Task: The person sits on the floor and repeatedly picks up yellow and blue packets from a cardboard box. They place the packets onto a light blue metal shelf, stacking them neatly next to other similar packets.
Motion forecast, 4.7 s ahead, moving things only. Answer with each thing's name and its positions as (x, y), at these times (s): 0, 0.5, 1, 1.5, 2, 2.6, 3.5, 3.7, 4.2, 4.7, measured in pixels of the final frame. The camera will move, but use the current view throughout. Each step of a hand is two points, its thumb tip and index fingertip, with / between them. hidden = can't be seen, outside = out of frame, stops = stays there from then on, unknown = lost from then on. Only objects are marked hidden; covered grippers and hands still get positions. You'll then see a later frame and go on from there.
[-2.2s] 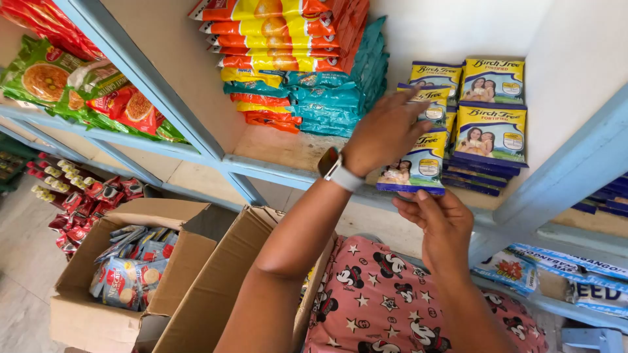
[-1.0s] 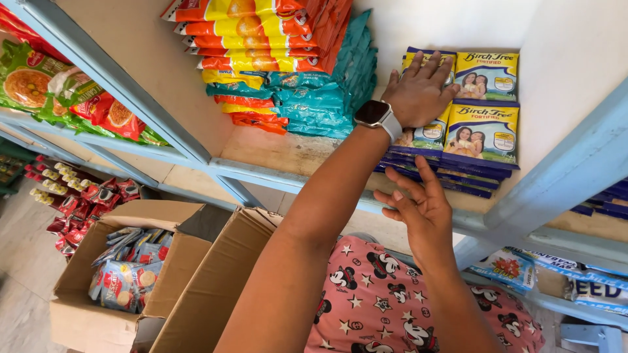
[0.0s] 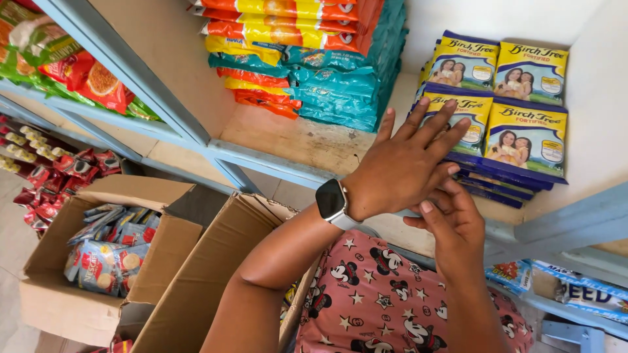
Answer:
yellow and blue Birch Tree twin packet: hidden hidden hidden hidden (279, 278) (318, 284) (434, 280) (437, 298) (434, 277) (478, 200)
left hand: (452, 170)/(465, 121) (298, 232)/(311, 214) (279, 300)/(276, 293) (270, 297)/(246, 284) (273, 288)/(273, 275) (322, 298)/(311, 256) (414, 312)/(431, 282) (417, 316)/(434, 284) (422, 317)/(439, 281) (453, 235)/(492, 171)
right hand: (429, 204)/(435, 173) (341, 246)/(336, 238) (267, 294)/(276, 294) (268, 286)/(275, 285) (270, 288)/(269, 279) (333, 294)/(338, 281) (450, 304)/(465, 275) (460, 300)/(485, 263) (474, 270)/(515, 235) (456, 258)/(463, 236)

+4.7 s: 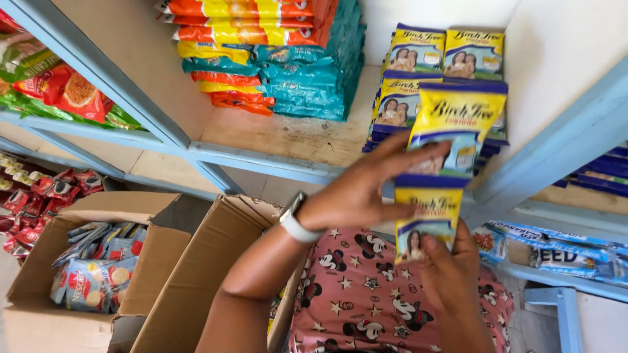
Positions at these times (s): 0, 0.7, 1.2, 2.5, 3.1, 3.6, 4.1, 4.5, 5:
yellow and blue Birch Tree twin packet: (442, 178) (478, 99) (477, 77) hidden hidden hidden hidden hidden hidden
yellow and blue Birch Tree twin packet: hidden hidden hidden hidden hidden hidden hidden (285, 261) (267, 245)
left hand: (419, 211)/(444, 146) (508, 99)/(500, 72) (508, 67)/(499, 35) (309, 247)/(321, 224) (283, 302)/(279, 292) (258, 267)/(253, 255) (300, 302)/(294, 297) (287, 268)/(289, 261) (257, 273)/(260, 263)
right hand: (430, 237)/(434, 216) (466, 166)/(476, 150) (436, 182)/(478, 150) (375, 252)/(376, 231) (276, 316)/(282, 307) (279, 313)/(283, 302) (282, 315)/(283, 301) (281, 317)/(283, 305) (319, 253)/(284, 265)

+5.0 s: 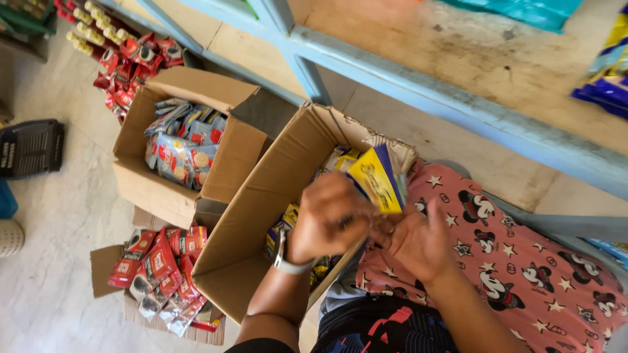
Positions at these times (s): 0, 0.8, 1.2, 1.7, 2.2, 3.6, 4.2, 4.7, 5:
yellow and blue Birch Tree twin packet: (379, 180) (506, 261) (552, 261) (529, 241) (488, 200) outside outside outside outside
left hand: (358, 212)/(368, 202) (494, 255)/(487, 227) (478, 284)/(497, 234) (499, 272)/(541, 255) (493, 241)/(524, 204) outside outside outside outside
right hand: (428, 197)/(378, 198) (549, 261)/(520, 225) outside (600, 312)/(605, 201) (482, 262)/(479, 248) outside outside outside outside

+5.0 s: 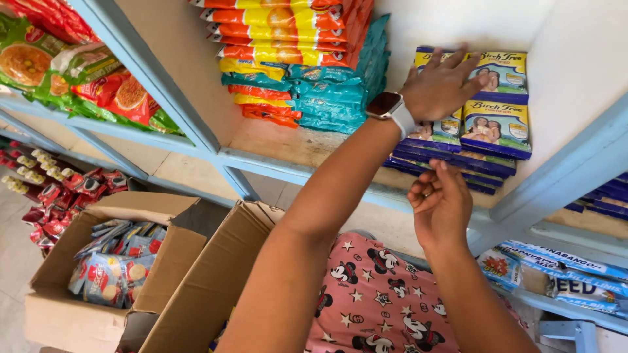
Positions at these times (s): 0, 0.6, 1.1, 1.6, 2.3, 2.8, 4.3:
left hand: (485, 81)/(476, 52) (278, 248)/(288, 234) outside/(261, 324) (270, 290)/(255, 283) (274, 352)/(267, 341) (282, 339)/(279, 330) (337, 306)/(333, 290)
right hand: (446, 166)/(438, 167) (382, 316)/(375, 310) (294, 317)/(294, 302) (286, 324)/(286, 308) (295, 333)/(297, 315) (308, 327)/(305, 312) (358, 297)/(365, 275)

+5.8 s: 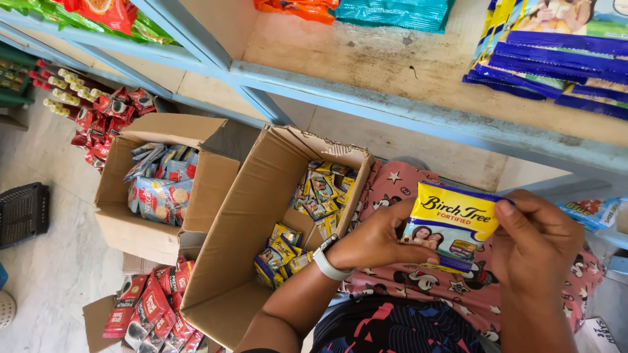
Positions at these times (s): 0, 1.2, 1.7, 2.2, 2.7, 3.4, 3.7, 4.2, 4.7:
yellow and blue Birch Tree twin packet: (449, 227) (470, 207) (455, 183) outside outside outside outside outside hidden
left hand: (433, 260)/(442, 215) (439, 227)/(453, 210) (438, 199)/(447, 170) outside outside outside outside outside (480, 123)/(525, 97)
right hand: (501, 206)/(500, 204) (468, 215)/(480, 187) (438, 243)/(437, 230) (626, 141)/outside outside outside (550, 132)/(558, 119) (521, 120)/outside (392, 223)/(391, 190)

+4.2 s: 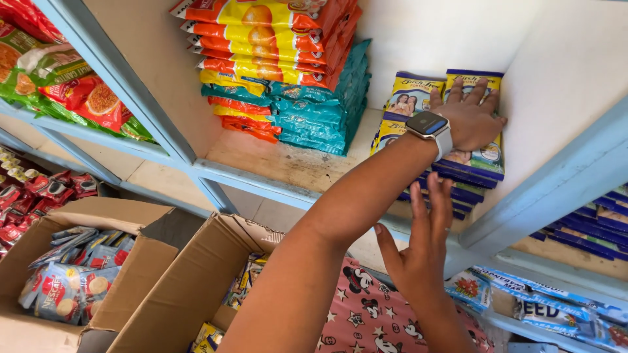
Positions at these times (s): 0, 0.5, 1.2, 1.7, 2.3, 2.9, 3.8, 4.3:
yellow and blue Birch Tree twin packet: hidden hidden hidden hidden hidden hidden (292, 276) (328, 295)
left hand: (503, 120)/(497, 89) (354, 222)/(378, 210) outside (251, 304)/(258, 310) (270, 343)/(262, 328) (233, 328)/(231, 324) (272, 258)/(276, 260) (318, 283)/(316, 264)
right hand: (380, 224)/(417, 184) (313, 309)/(312, 277) outside/(240, 342) outside/(240, 346) outside/(238, 349) outside/(240, 342) (301, 299)/(299, 287) (344, 298)/(342, 289)

